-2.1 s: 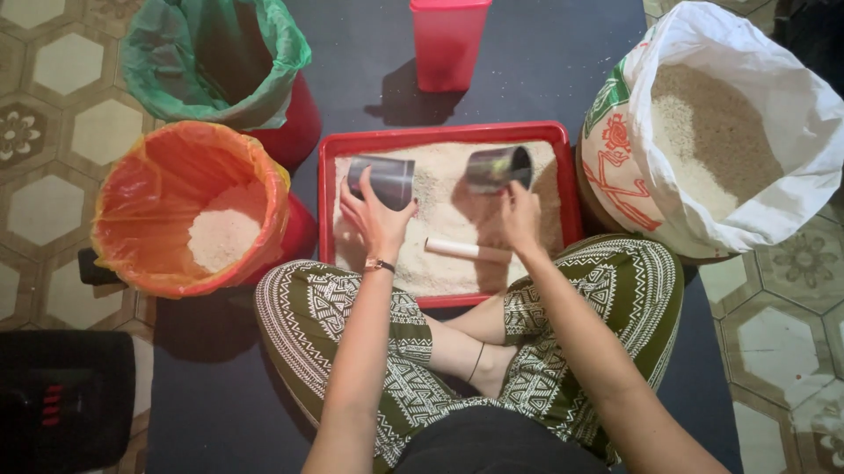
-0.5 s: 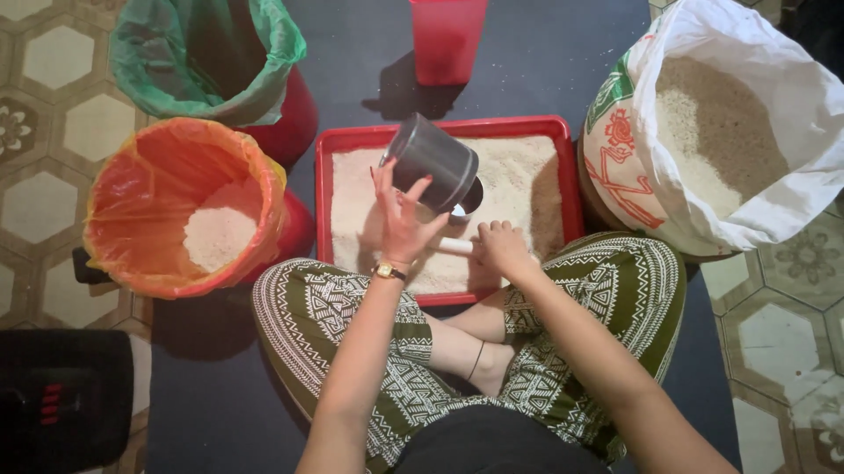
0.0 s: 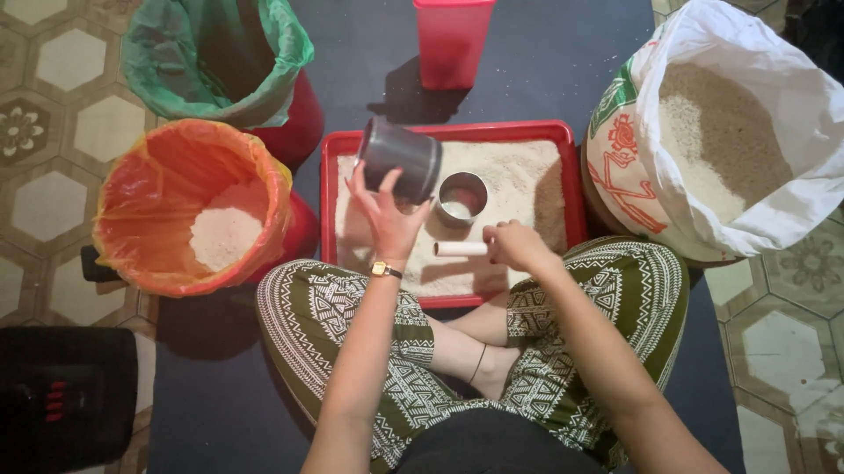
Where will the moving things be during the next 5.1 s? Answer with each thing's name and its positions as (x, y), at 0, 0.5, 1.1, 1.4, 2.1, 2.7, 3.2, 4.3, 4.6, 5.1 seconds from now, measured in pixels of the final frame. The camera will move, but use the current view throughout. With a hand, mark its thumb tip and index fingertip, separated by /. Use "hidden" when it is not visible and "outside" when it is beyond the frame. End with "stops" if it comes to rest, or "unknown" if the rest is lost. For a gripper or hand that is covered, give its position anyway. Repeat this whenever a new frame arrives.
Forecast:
dark gray metal canister: (400, 161) (382, 191) (379, 202) (379, 202) (379, 202) (379, 202) (379, 202) (379, 202) (379, 202) (383, 196)
shiny steel cup: (462, 199) (462, 199) (464, 197) (456, 196) (333, 164) (202, 175) (443, 189) (448, 197) stops
white plastic tube: (472, 249) (476, 173) (468, 254) (465, 257) (451, 259) (451, 259) (460, 262) stops
left hand: (428, 199)/(399, 169) (416, 199)/(384, 174) (461, 217)/(458, 196) (458, 225)/(460, 219) (326, 203)/(331, 199) (204, 226)/(196, 218) (452, 214)/(452, 210) (463, 190)/(454, 175) (449, 199)/(472, 182) (419, 218)/(367, 175)
right hand: (493, 258)/(489, 246) (492, 198)/(493, 176) (475, 264)/(474, 247) (468, 268)/(474, 249) (465, 268)/(469, 256) (469, 268)/(467, 257) (467, 269)/(467, 255) (529, 228)/(501, 156) (456, 218)/(445, 186) (464, 237)/(450, 220)

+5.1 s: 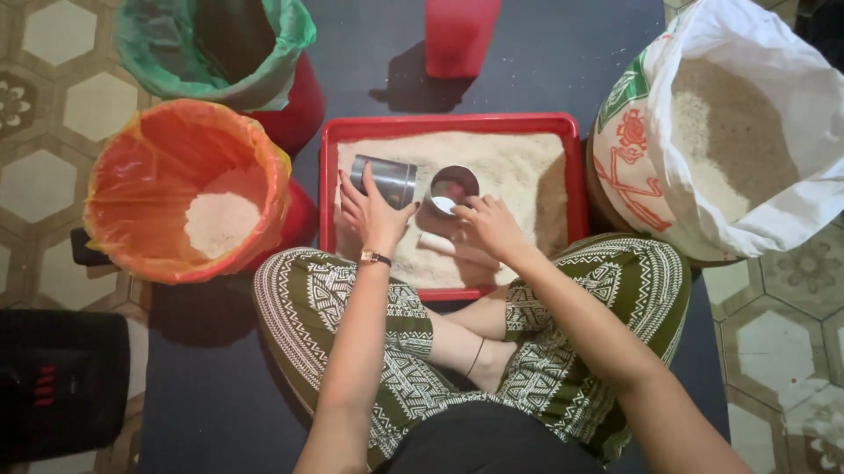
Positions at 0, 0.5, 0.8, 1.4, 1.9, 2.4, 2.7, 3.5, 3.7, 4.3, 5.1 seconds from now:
dark gray metal canister: (384, 182) (391, 173) (411, 182) (385, 166) (396, 160) (431, 163) (432, 157) (380, 182) (383, 180) (385, 187) (379, 192)
shiny steel cup: (452, 191) (509, 175) (488, 189) (506, 173) (454, 199) stops
white plastic tube: (458, 250) (458, 250) (458, 250) (458, 250) (458, 250) (463, 250) (463, 250) (453, 244) (459, 203) (461, 193) (463, 255)
left hand: (419, 207)/(368, 161) (422, 199)/(377, 151) (439, 209)/(399, 156) (392, 171)/(337, 167) (414, 178)/(351, 151) (451, 206)/(424, 161) (449, 202)/(426, 168) (414, 198)/(371, 167) (417, 196)/(377, 166) (420, 187)/(409, 174) (450, 225)/(451, 227)
right hand: (464, 227)/(450, 209) (506, 184)/(514, 192) (496, 192)/(503, 205) (503, 195)/(505, 201) (464, 225)/(465, 216) (476, 254)/(480, 243) (477, 258)/(473, 241) (467, 259)/(470, 247) (474, 222)/(479, 214) (477, 212)/(479, 195) (479, 262)/(476, 245)

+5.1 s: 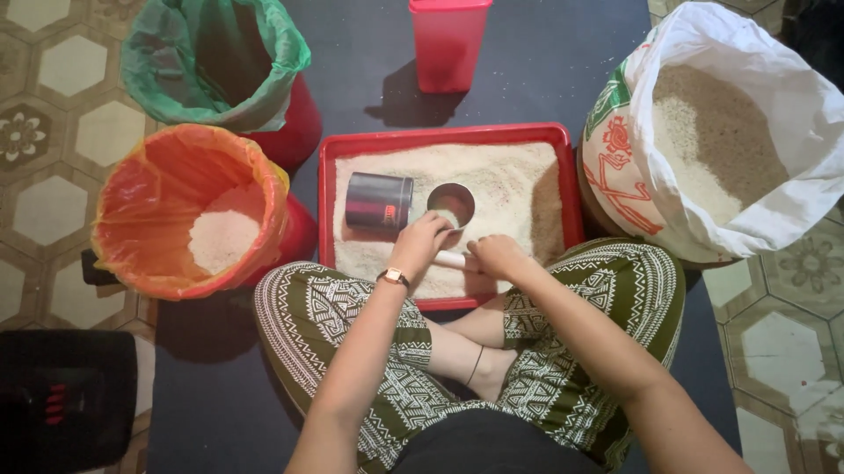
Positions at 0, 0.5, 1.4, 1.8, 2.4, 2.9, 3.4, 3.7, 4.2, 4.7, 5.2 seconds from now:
dark gray metal canister: (378, 201) (378, 201) (378, 201) (378, 201) (378, 201) (382, 194) (389, 194) (396, 191) (404, 191) (401, 171) (424, 170)
shiny steel cup: (450, 208) (446, 202) (139, 202) (328, 154) (447, 207) (452, 212) (503, 177) (487, 192) (481, 184) (452, 207) (453, 204)
left hand: (449, 232)/(450, 234) (450, 220)/(449, 220) (157, 243)/(163, 245) (304, 181)/(298, 182) (453, 227)/(455, 224) (416, 209)/(368, 180) (424, 216)/(375, 176) (428, 214)/(384, 174) (417, 199)/(363, 177) (408, 186)/(359, 170) (445, 214)/(414, 179)
right hand: (480, 268)/(477, 252) (475, 266)/(480, 255) (468, 264)/(472, 254) (460, 265)/(460, 258) (467, 240)/(454, 217) (466, 239)/(460, 234) (501, 198)/(503, 200) (494, 197)/(496, 206) (488, 190)/(490, 199) (463, 234)/(461, 230) (453, 261)/(454, 249)

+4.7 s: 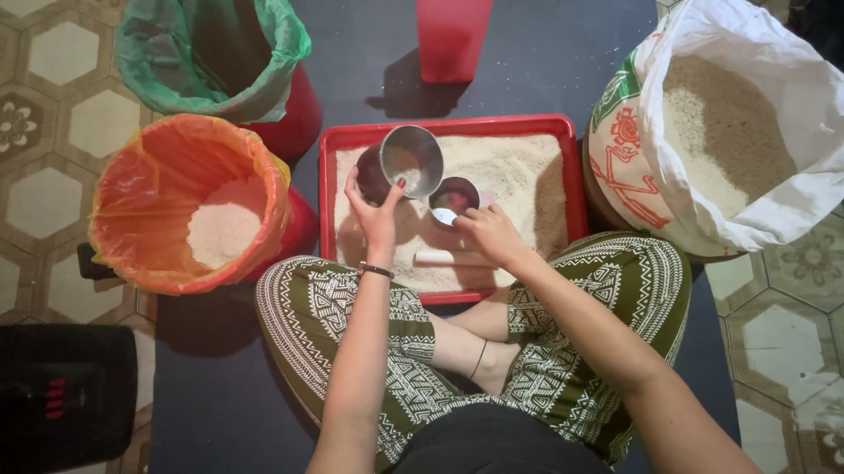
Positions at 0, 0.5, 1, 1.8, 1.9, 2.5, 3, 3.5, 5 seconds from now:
dark gray metal canister: (401, 165) (425, 164) (432, 165) (368, 185) stops
shiny steel cup: (454, 203) (455, 200) (455, 200) (455, 200) (455, 200) (455, 200) (455, 200) (456, 196) (427, 171)
white plastic tube: (456, 258) (456, 258) (453, 259) (454, 226) (462, 199) (457, 190) (448, 251) (457, 258) (458, 257)
left hand: (408, 180)/(357, 163) (446, 209)/(414, 173) (450, 215)/(441, 192) (405, 203)/(366, 174) (404, 202)/(366, 174) (401, 189)/(375, 172) (428, 196)/(423, 184) (459, 224)/(463, 222) (422, 193)/(424, 192)
right hand: (464, 229)/(462, 225) (453, 256)/(454, 245) (466, 262)/(460, 244) (472, 242)/(463, 222) (475, 221)/(473, 200) (474, 207)/(471, 188) (465, 258)/(462, 242) (476, 270)/(470, 249) (468, 261)/(471, 253)

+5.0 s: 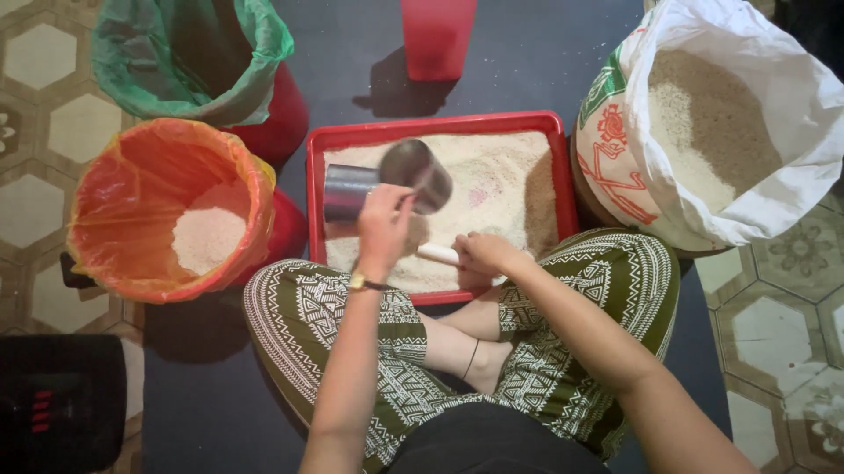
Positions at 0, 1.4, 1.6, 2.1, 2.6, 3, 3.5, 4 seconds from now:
dark gray metal canister: (353, 192) (353, 192) (353, 192) (353, 192) (353, 192) (360, 188) (357, 187) (363, 176)
shiny steel cup: (415, 175) (410, 168) (443, 187) (438, 196) (438, 193) (435, 194) (452, 202) (444, 208)
white plastic tube: (451, 258) (440, 263) (437, 276) (429, 266) (442, 259) stops
left hand: (412, 196)/(415, 194) (385, 187)/(390, 185) (433, 196)/(432, 197) (442, 206)/(437, 208) (442, 212)/(440, 210) (399, 200)/(351, 171) (394, 206)/(343, 169) (399, 198)/(349, 160)
right hand: (461, 262)/(464, 254) (443, 274)/(442, 260) (443, 286)/(447, 267) (442, 275)/(444, 253) (441, 247)/(446, 240) (445, 240)/(433, 207) (461, 235)/(455, 225) (458, 239)/(450, 226)

